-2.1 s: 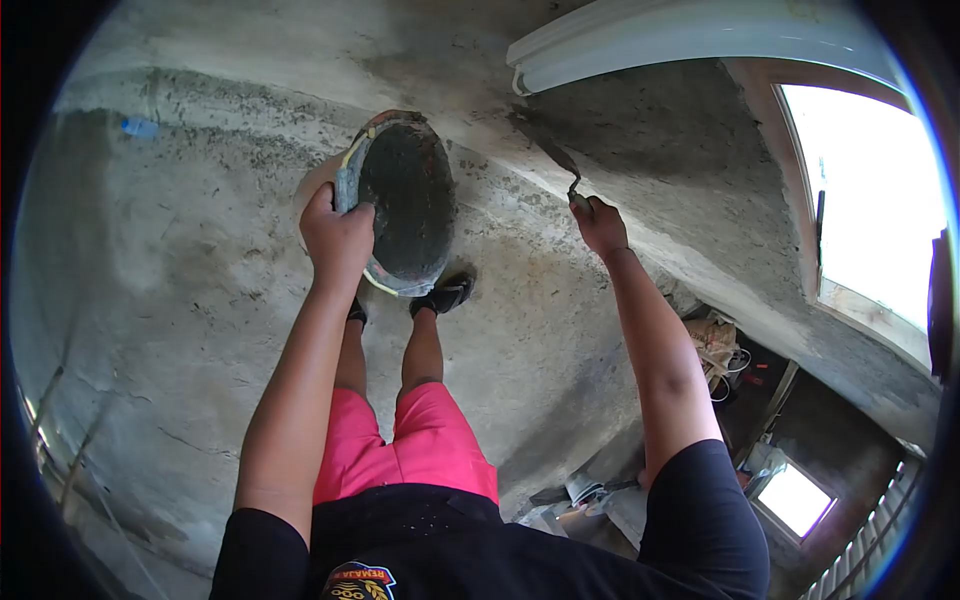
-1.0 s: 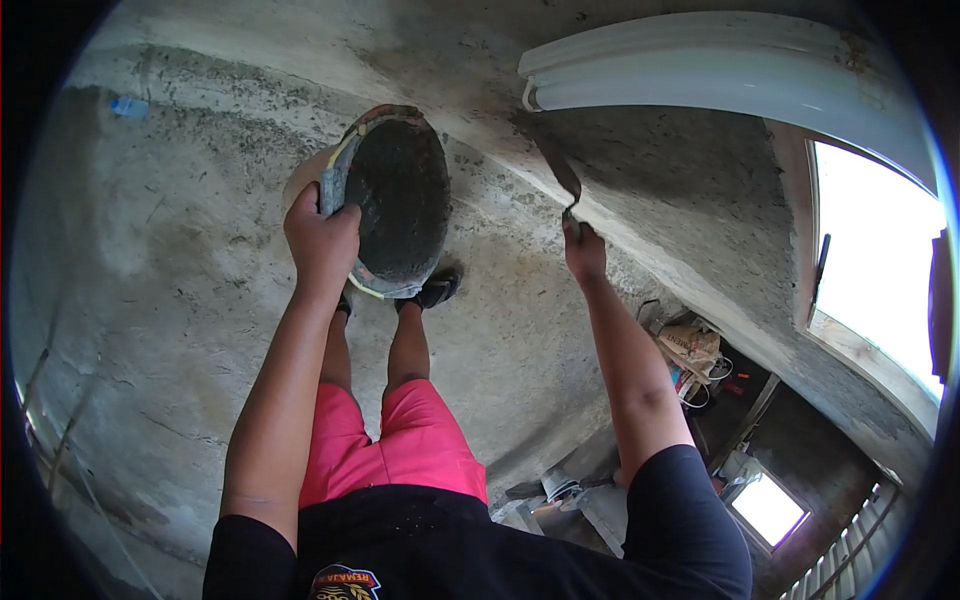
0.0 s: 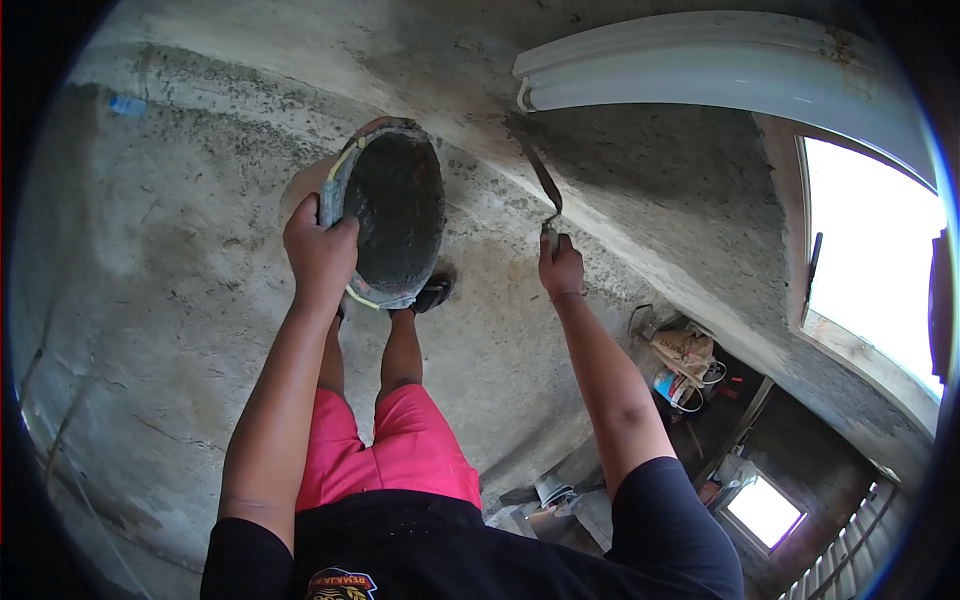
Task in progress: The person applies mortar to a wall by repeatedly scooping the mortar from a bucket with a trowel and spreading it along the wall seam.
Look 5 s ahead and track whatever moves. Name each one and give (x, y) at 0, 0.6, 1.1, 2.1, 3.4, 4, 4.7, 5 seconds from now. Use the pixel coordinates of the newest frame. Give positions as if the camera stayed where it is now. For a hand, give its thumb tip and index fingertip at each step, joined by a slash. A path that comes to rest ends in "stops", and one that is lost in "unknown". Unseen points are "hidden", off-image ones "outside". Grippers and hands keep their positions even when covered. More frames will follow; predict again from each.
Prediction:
mortar-coated plastic bucket: (378, 211) (381, 206) (384, 206) (349, 305) (397, 471) (404, 474) (406, 443) (407, 436)
pointed metal trowel: (549, 186) (546, 164) (557, 172) (567, 292) (405, 408) (432, 389) (380, 399) (393, 391)
left hand: (345, 218)/(342, 209) (348, 213)/(346, 204) (349, 213)/(345, 203) (312, 285)/(304, 270) (364, 444)/(385, 408) (364, 456)/(385, 411) (334, 425)/(355, 379) (341, 411)/(342, 391)
right hand: (543, 233)/(553, 240) (543, 208)/(552, 219) (549, 218)/(558, 231) (557, 354)/(563, 355) (473, 443)/(463, 419) (470, 449)/(480, 415) (408, 466)/(417, 434) (420, 454)/(431, 428)

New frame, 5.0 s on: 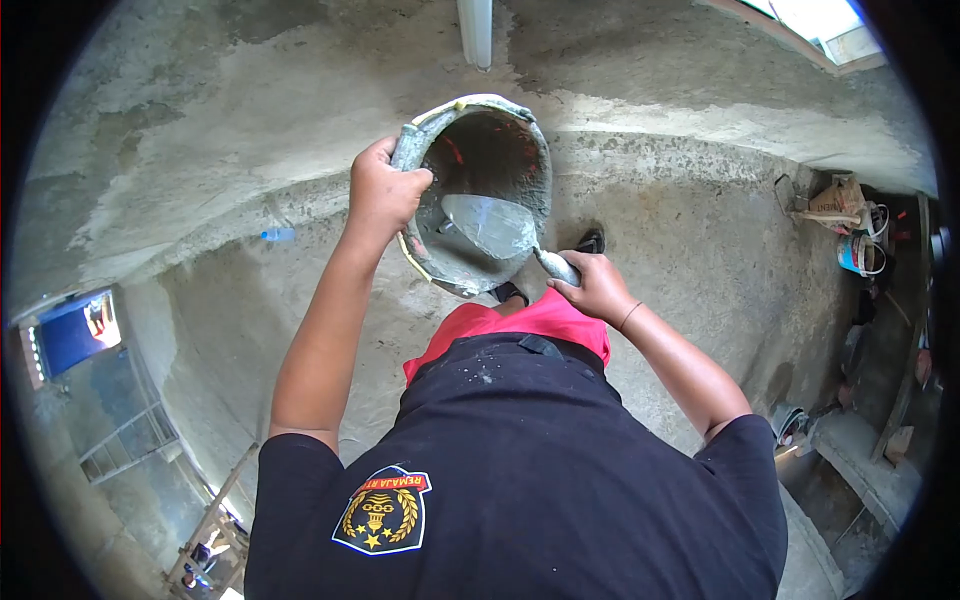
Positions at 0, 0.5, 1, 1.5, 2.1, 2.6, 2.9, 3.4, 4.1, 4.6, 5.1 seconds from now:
mortar-coated plastic bucket: (477, 193) (463, 190) (468, 178) (482, 149) (491, 138) (480, 147) (478, 157) (476, 172) (475, 178) (473, 181) (469, 185)
pointed metal trowel: (507, 232) (508, 220) (522, 221) (554, 159) (554, 117) (556, 74) (571, 79) (561, 77) (577, 79) (579, 73) (587, 78)
left hand: (422, 171)/(420, 162) (413, 180)/(409, 172) (419, 182)/(415, 178) (447, 164)/(441, 162) (464, 158)/(458, 155) (460, 167)/(457, 170) (460, 174)/(456, 176) (462, 187)/(458, 189) (463, 191)/(459, 192) stops
right hand: (554, 284)/(557, 264) (556, 266)/(559, 245) (565, 260)/(574, 240) (597, 193)/(603, 179) (601, 139)/(610, 131) (583, 94)/(597, 87) (595, 94)/(613, 93) (583, 95)/(598, 93) (593, 93)/(612, 94) (597, 90)/(616, 87) (607, 99)/(628, 96)

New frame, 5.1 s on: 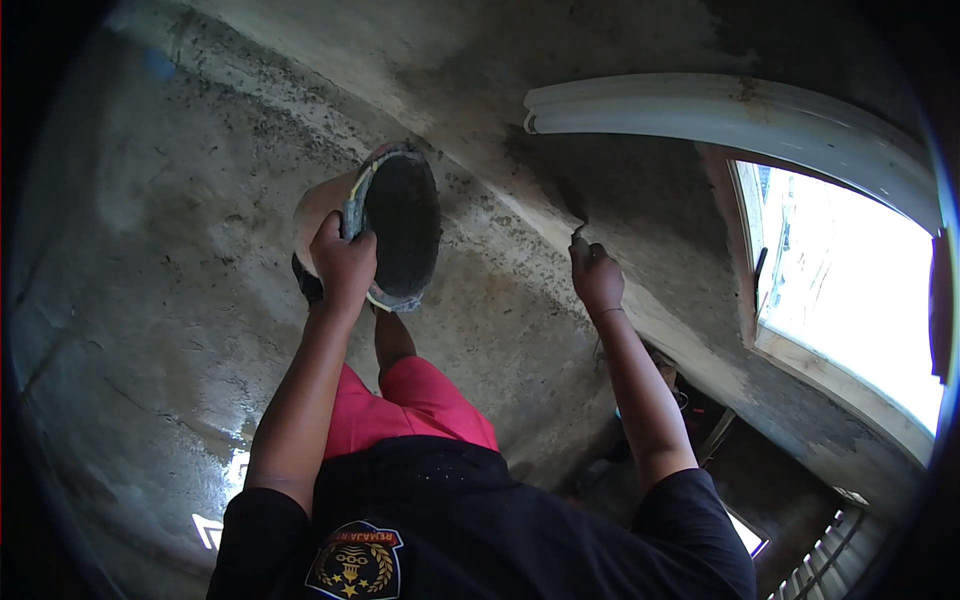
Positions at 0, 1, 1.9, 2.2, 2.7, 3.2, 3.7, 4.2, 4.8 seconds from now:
mortar-coated plastic bucket: (381, 225) (372, 243) (360, 270) (356, 266) (382, 303) (362, 308) (364, 301) (367, 295) (375, 282)
pointed metal trowel: (574, 208) (568, 191) (569, 236) (456, 281) (395, 277) (386, 283) (393, 283) (408, 278) (429, 297)
left hand: (364, 236)/(359, 228) (351, 246)/(343, 245) (328, 247)/(319, 236) (308, 241)/(306, 217) (313, 267)/(307, 246) (296, 283)/(290, 267) (296, 269)/(290, 258) (297, 270)/(291, 258) (313, 267)/(308, 256)
right hand: (572, 245)/(587, 253) (578, 223)/(588, 217) (572, 284)/(589, 281) (498, 343)/(506, 323) (452, 303)/(445, 286) (439, 330)/(449, 311) (444, 338)/(455, 321) (446, 343)/(460, 326) (453, 367)/(471, 347)

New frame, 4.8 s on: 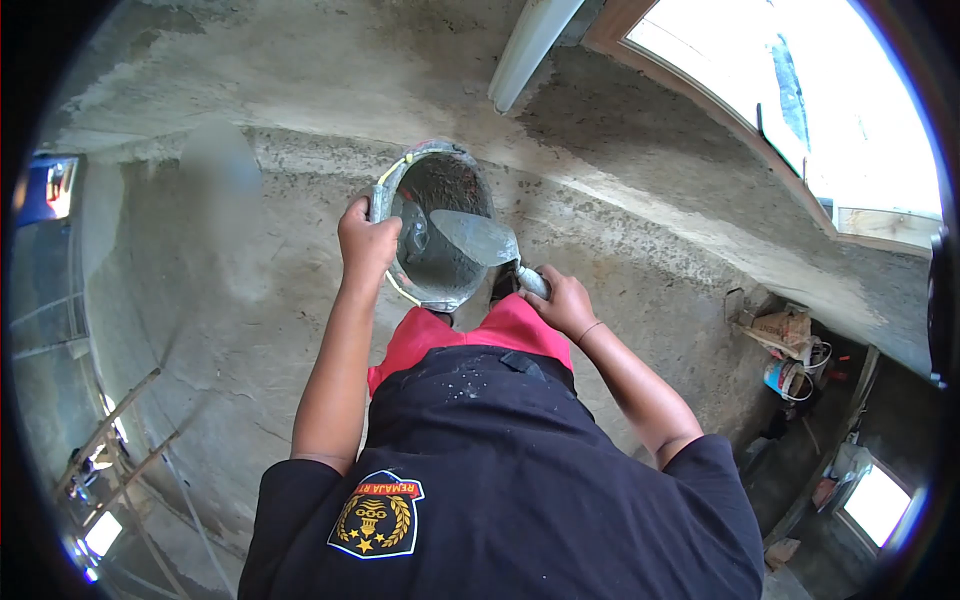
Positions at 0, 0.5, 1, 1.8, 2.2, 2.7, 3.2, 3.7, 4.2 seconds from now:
pointed metal trowel: (490, 244) (563, 184) (572, 153) (572, 153) (568, 153) (560, 148) stops
left hand: (392, 223)/(388, 217) (408, 219)/(404, 215) (411, 226)/(406, 224) stops
right hand: (524, 294)/(537, 278) (575, 235)/(589, 223) (581, 179)/(589, 171) (579, 183)/(585, 170) (573, 180)/(581, 178) (568, 179)/(576, 167) (568, 172)/(580, 167) (567, 165)/(579, 165) (568, 161)/(582, 171)

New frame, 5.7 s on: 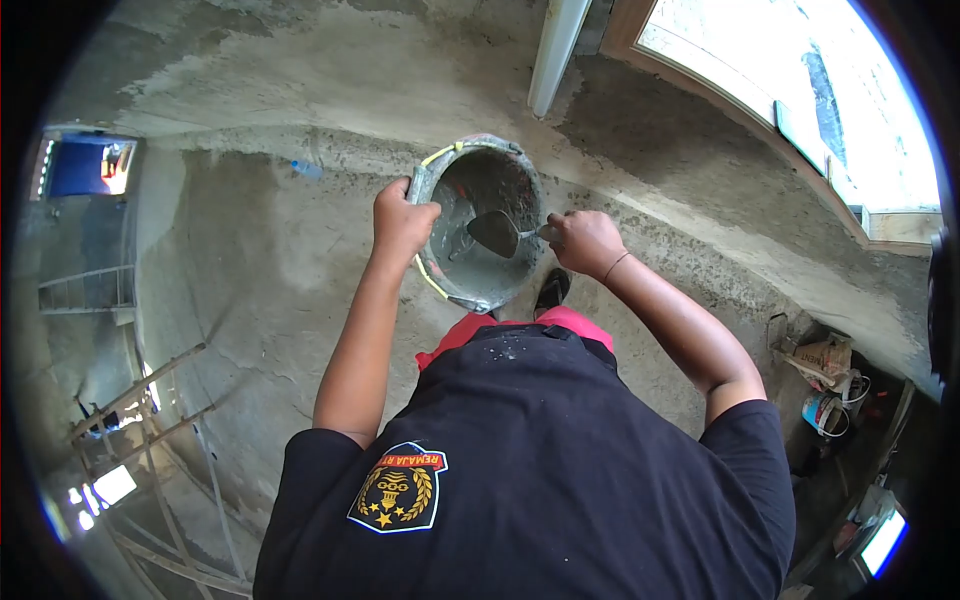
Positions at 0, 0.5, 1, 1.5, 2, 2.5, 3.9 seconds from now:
pointed metal trowel: (507, 234) (490, 254) (510, 242) (519, 242) (524, 239) hidden (558, 228)
right hand: (559, 243)/(560, 230) (546, 264)/(548, 250) (561, 271)/(570, 258) (568, 274)/(578, 263) (570, 273)/(579, 265) unknown

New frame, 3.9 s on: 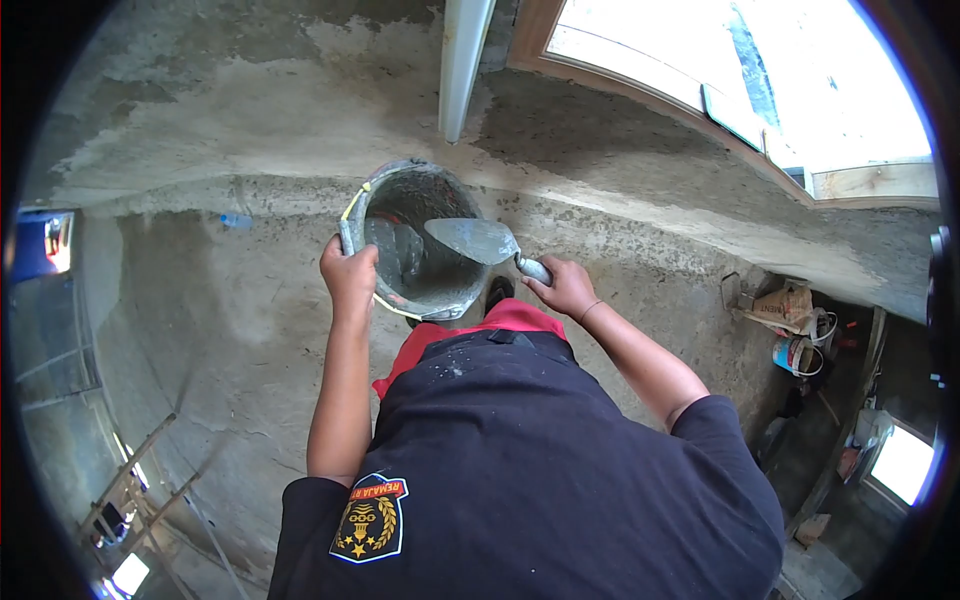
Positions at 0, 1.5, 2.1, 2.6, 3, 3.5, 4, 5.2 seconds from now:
mortar-coated plastic bucket: (415, 240) (407, 249) (410, 247) (405, 252) (404, 251) (404, 251) (406, 250) (400, 257)
pointed metal trowel: (489, 244) (522, 163) (520, 161) (515, 160) (507, 168) (504, 164) (532, 187) (434, 262)
left hand: (370, 251)/(364, 243) (367, 272)/(360, 252) (370, 266)/(366, 251) (366, 270)/(362, 254) (366, 267)/(364, 252) (368, 266)/(367, 253) (369, 261)/(367, 251) (348, 241)/(352, 224)
right hand: (525, 282)/(537, 268) (532, 186)/(549, 196) (528, 184)/(546, 193) (524, 188)/(543, 192) (520, 195)/(539, 198) (517, 190)/(536, 192) (547, 224)/(564, 222) (495, 283)/(498, 266)

